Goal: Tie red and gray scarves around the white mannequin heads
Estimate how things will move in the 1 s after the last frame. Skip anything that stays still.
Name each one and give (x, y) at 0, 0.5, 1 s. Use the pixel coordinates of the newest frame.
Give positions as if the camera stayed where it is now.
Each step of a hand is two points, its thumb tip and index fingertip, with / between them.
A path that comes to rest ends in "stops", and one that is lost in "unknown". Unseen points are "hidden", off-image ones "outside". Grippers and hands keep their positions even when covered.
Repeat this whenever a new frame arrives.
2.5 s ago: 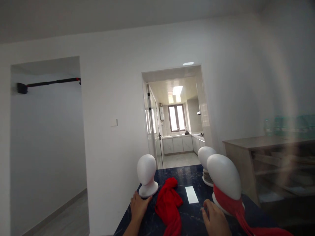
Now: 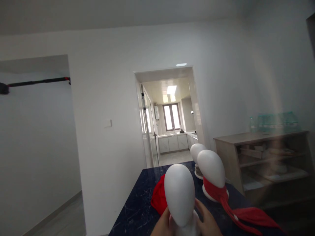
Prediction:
red scarf: (159, 196) (161, 197) (139, 224)
left hand: (180, 229)/(177, 203) (159, 194)/(152, 186) (120, 225)/(126, 221)
right hand: (196, 220)/(191, 199) (205, 215)/(199, 205) (205, 210)/(201, 203)

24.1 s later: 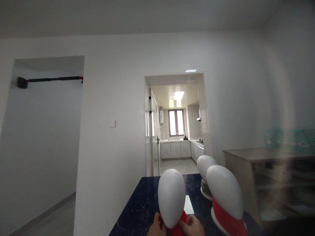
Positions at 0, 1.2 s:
right hand: (179, 220)/(187, 226) (194, 216)/(197, 212)

